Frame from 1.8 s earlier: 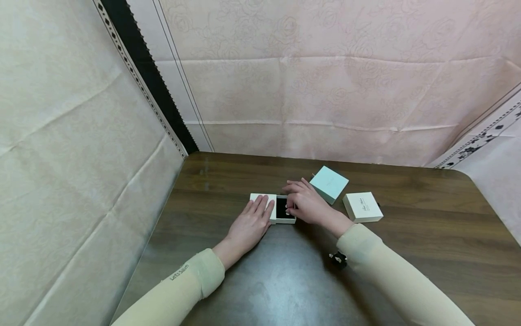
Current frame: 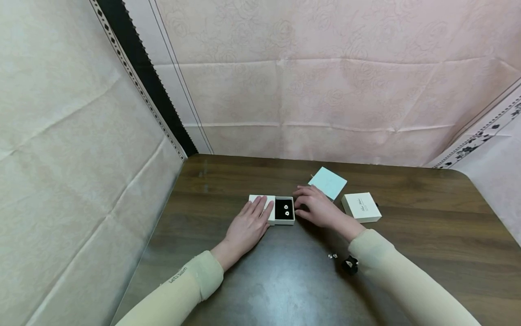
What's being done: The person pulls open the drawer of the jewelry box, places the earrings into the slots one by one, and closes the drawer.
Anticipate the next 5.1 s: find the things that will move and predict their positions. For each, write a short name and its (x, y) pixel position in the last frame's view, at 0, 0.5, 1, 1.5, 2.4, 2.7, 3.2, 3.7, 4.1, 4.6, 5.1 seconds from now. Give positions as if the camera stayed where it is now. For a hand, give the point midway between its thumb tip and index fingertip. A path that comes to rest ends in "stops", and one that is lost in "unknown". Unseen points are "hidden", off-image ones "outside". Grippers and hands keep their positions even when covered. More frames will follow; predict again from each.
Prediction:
right hand: (295, 211) (294, 211) (292, 211) (289, 211) (283, 211) (282, 211) (279, 212) (278, 212) (283, 210) (297, 206) (310, 199)

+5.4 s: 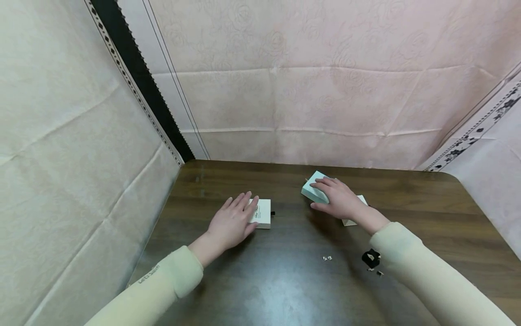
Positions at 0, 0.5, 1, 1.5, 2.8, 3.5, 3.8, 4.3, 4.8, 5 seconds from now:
light blue drawer jewelry box: (321, 187) (321, 187) (319, 187) (318, 188) (308, 205) stops
left hand: (256, 212) (257, 213) (260, 221) (265, 235) (269, 254) stops
right hand: (309, 194) (313, 190) (311, 187) (309, 188) (301, 209) (300, 212) (301, 212) (294, 206) stops

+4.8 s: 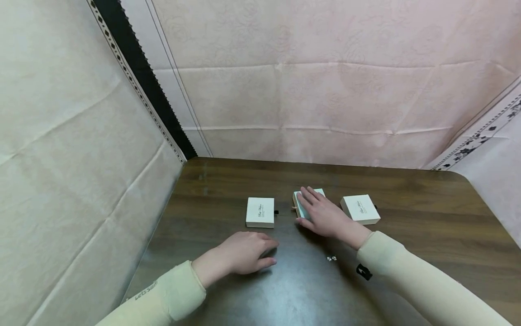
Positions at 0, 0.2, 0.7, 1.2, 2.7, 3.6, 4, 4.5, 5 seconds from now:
right hand: (296, 207) (297, 208) (302, 211) (305, 216) (296, 209) (300, 219) (300, 218) (296, 217) (300, 220)

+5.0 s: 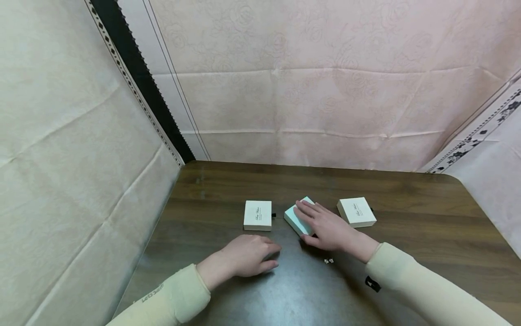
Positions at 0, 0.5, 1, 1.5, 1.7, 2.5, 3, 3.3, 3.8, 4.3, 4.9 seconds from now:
left hand: (277, 259) (277, 259) (278, 260) (284, 256) (287, 252) (309, 219) stops
right hand: (297, 222) (301, 226) (302, 224) (303, 222) (307, 218) (329, 213) (330, 215) (327, 215) (321, 215) stops

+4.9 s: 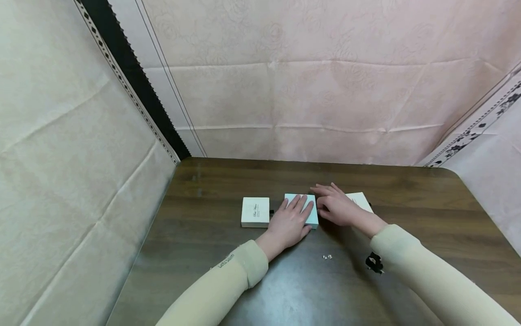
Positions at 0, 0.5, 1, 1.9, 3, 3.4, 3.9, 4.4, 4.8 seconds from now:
right hand: (319, 212) (325, 212) (332, 212) (334, 211) (328, 252) (325, 254) stops

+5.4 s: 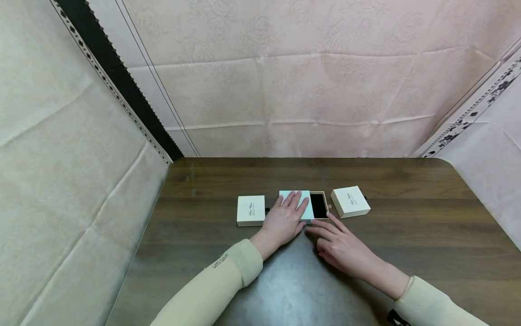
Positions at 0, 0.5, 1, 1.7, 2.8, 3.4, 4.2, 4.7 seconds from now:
small silver stud earring: (320, 253) (323, 252) (327, 237) (323, 210) (316, 203) stops
right hand: (321, 252) (324, 250) (328, 237) (325, 210) (315, 202) stops

